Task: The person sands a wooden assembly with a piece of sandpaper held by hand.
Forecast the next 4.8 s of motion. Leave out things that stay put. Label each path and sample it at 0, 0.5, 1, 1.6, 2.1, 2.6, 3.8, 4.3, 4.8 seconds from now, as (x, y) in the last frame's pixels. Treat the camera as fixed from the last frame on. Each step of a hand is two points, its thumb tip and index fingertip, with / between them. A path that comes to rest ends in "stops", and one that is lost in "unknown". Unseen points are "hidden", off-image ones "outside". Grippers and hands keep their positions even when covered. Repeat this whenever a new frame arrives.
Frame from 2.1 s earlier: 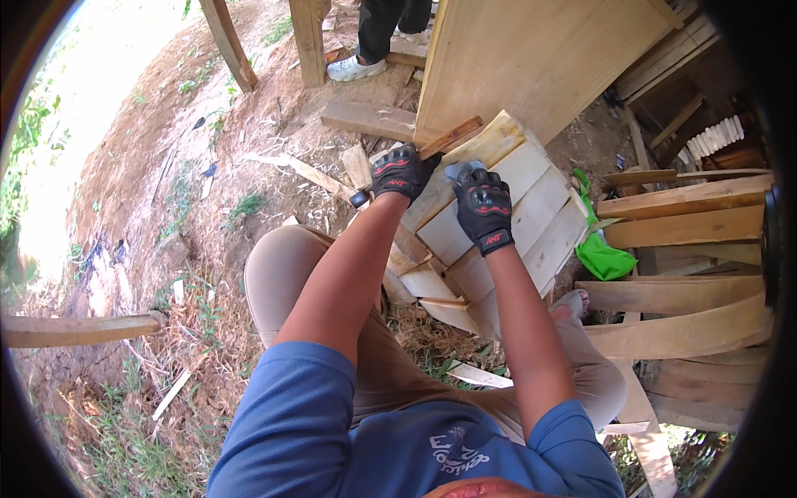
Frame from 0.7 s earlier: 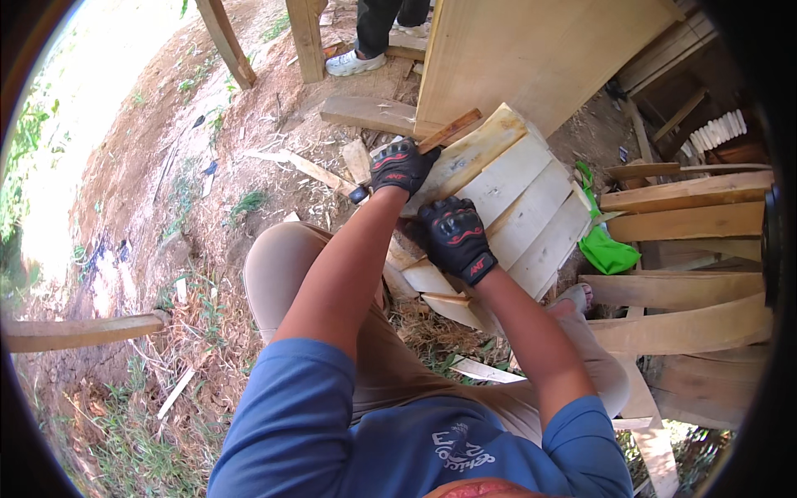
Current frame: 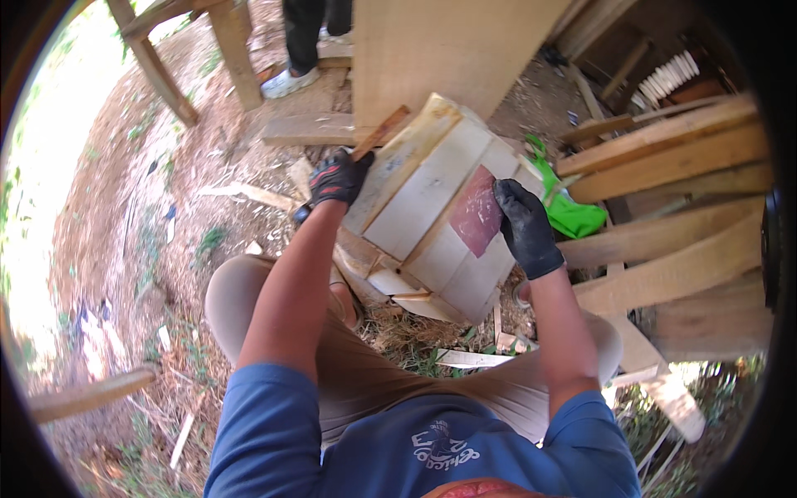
red sandpaper with blue-grey backing: (477, 210) (544, 226) (536, 204) (550, 185) (537, 180) (513, 191) (521, 185) (509, 163) (451, 142)
hatchet with wooden handle: (349, 163) (350, 154) (416, 119) (467, 230) (491, 234) stops
left hand: (372, 156)/(346, 160) (365, 154)/(340, 156) (432, 123)/(390, 120) (484, 181)/(474, 204) (506, 209)/(479, 212) (518, 216)/(508, 187) (503, 193)/(499, 183) (393, 61)/(401, 63) (413, 63)/(422, 68)
right hand: (499, 199)/(491, 189) (568, 214)/(560, 208) (561, 191)/(549, 187) (580, 180)/(567, 169) (562, 171)/(549, 164) (536, 173)/(517, 172) (536, 191)/(512, 194) (504, 171)/(513, 164) (444, 150)/(449, 142)

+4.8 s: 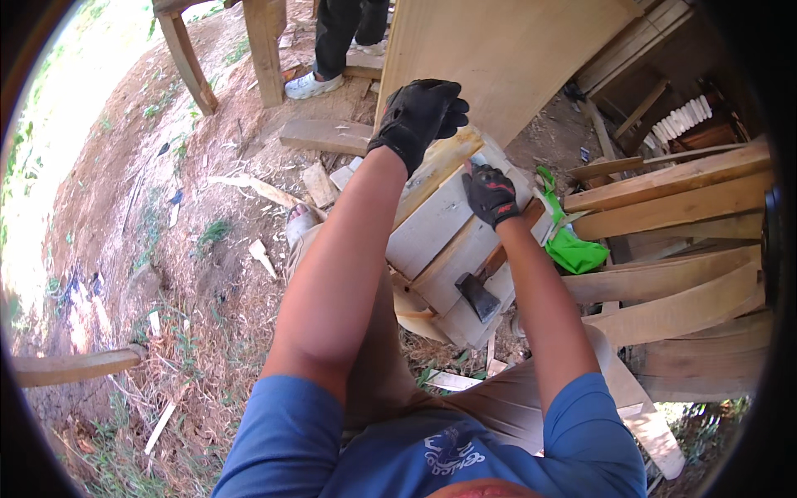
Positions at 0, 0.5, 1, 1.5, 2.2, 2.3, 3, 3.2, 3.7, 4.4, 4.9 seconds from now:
red sandpaper with blue-grey backing: (472, 168) (458, 165) (444, 182) (442, 204) (485, 143) (479, 144) (447, 162) (475, 146) (471, 145) (472, 143) (436, 165)
left hand: (453, 86)/(459, 92) (455, 89)/(456, 95) (454, 86)/(457, 93) (456, 88)/(454, 94) (459, 92)/(457, 96) (463, 92)/(461, 96) (454, 101)/(452, 109) (458, 100)/(453, 103) (465, 99)/(456, 104) (417, 81)/(419, 93) (373, 93)/(371, 97)
right hand: (465, 175)/(469, 167) (451, 170)/(458, 177) (442, 181)/(446, 188) (423, 207)/(427, 214) (470, 147)/(475, 152) (467, 150)/(472, 155) (431, 175)/(440, 165) (462, 150)/(465, 156) (455, 157)/(457, 159) (458, 151)/(460, 153) (425, 179)/(427, 171)

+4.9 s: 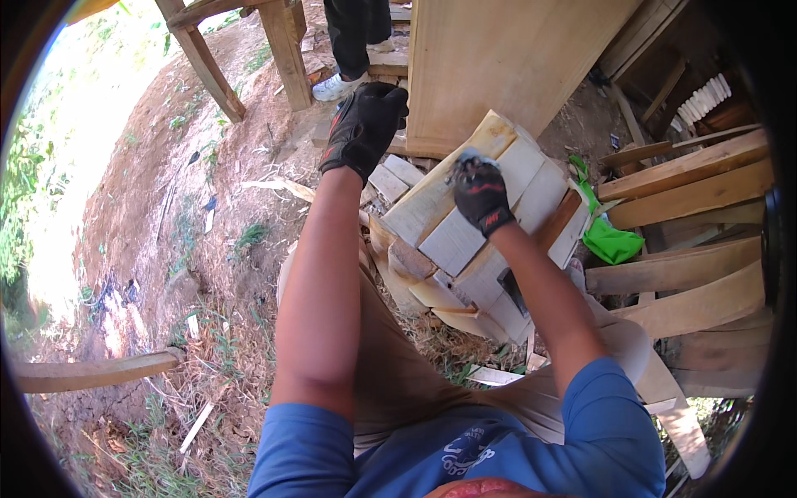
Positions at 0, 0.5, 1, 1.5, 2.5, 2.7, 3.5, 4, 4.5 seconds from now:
red sandpaper with blue-grey backing: (468, 159) (468, 163) (462, 151) (430, 208) (428, 182) (428, 188) (436, 216) (412, 200) (414, 215)
left hand: (400, 92)/(399, 96) (384, 95)/(386, 107) (397, 102)/(395, 107) (418, 101)/(412, 109) (376, 131)/(370, 137) (351, 188)/(352, 180) (378, 232)/(366, 218) (383, 229)/(373, 215) (370, 229)/(368, 208)
right hand: (459, 175)/(460, 166) (463, 166)/(467, 167) (457, 172)/(457, 165) (419, 235)/(421, 212) (434, 215)/(423, 192) (417, 213)/(408, 194) (419, 250)/(419, 226) (404, 231)/(401, 206) (409, 250)/(405, 226)

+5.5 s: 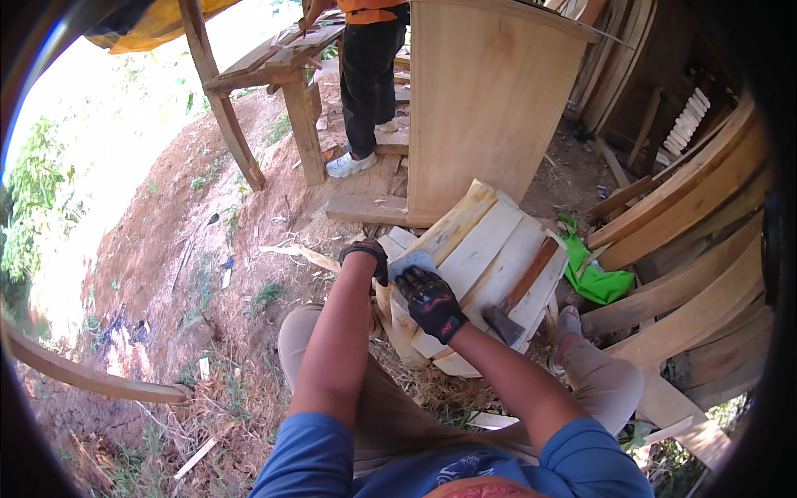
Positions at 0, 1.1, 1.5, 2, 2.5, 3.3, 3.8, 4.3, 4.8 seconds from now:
red sandpaper with blue-grey backing: (412, 265) (421, 262) (421, 268) (409, 253) (417, 263) (408, 238) (398, 249) (402, 251) (422, 260)
right hand: (407, 297)/(401, 278) (415, 285)/(406, 269) (417, 296)/(409, 279) (399, 277)/(393, 263) (414, 285)/(403, 271) (413, 258)/(403, 244) (394, 262)/(388, 259) (398, 274)/(389, 265) (427, 280)/(410, 266)

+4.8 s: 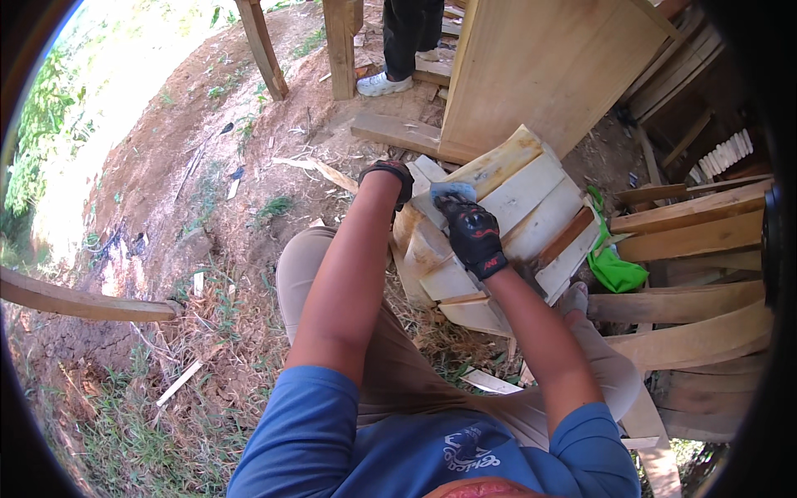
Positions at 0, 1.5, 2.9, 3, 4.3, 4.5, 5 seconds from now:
red sandpaper with blue-grey backing: (452, 194) (433, 207) (467, 181) (478, 176) (464, 188) (453, 196) (418, 224)
left hand: (393, 205)/(395, 198) (392, 188)/(394, 183) (439, 156)/(427, 161) (439, 154)/(428, 158) (447, 159)/(432, 160) (441, 160)/(426, 162) (435, 159)/(419, 164)
right hand: (454, 218)/(438, 198) (425, 235)/(420, 208) (456, 191)/(463, 194) (464, 183)/(474, 190) (458, 204)/(458, 204) (444, 208)/(448, 209) (429, 215)/(431, 210)

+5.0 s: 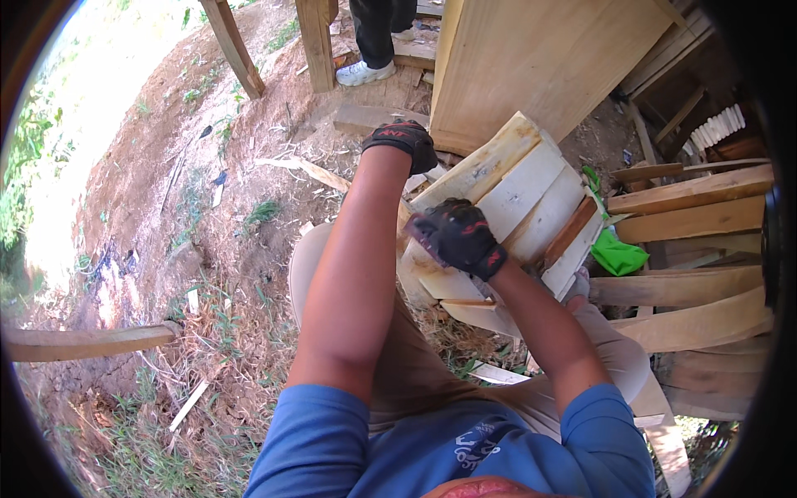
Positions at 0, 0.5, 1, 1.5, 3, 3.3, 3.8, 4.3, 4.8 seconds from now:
red sandpaper with blue-grey backing: (417, 229) (455, 176) (444, 185) hidden (518, 162) (512, 177) (532, 177) (487, 174) (447, 176)
left hand: (431, 158)/(413, 163) (434, 157)/(416, 161) (435, 161)/(416, 165) (444, 160)/(425, 163) (511, 154)/(519, 136) (492, 164)/(501, 135) (493, 141)/(495, 136) (466, 111)/(460, 115) (475, 116)/(463, 121)
right hand: (428, 219)/(429, 213) (447, 180)/(456, 182) (444, 185)/(451, 191) (457, 167)/(466, 178) (546, 145)/(518, 134) (540, 156)/(513, 143) (546, 164)/(526, 152) (479, 156)/(484, 164) (447, 182)/(452, 185)

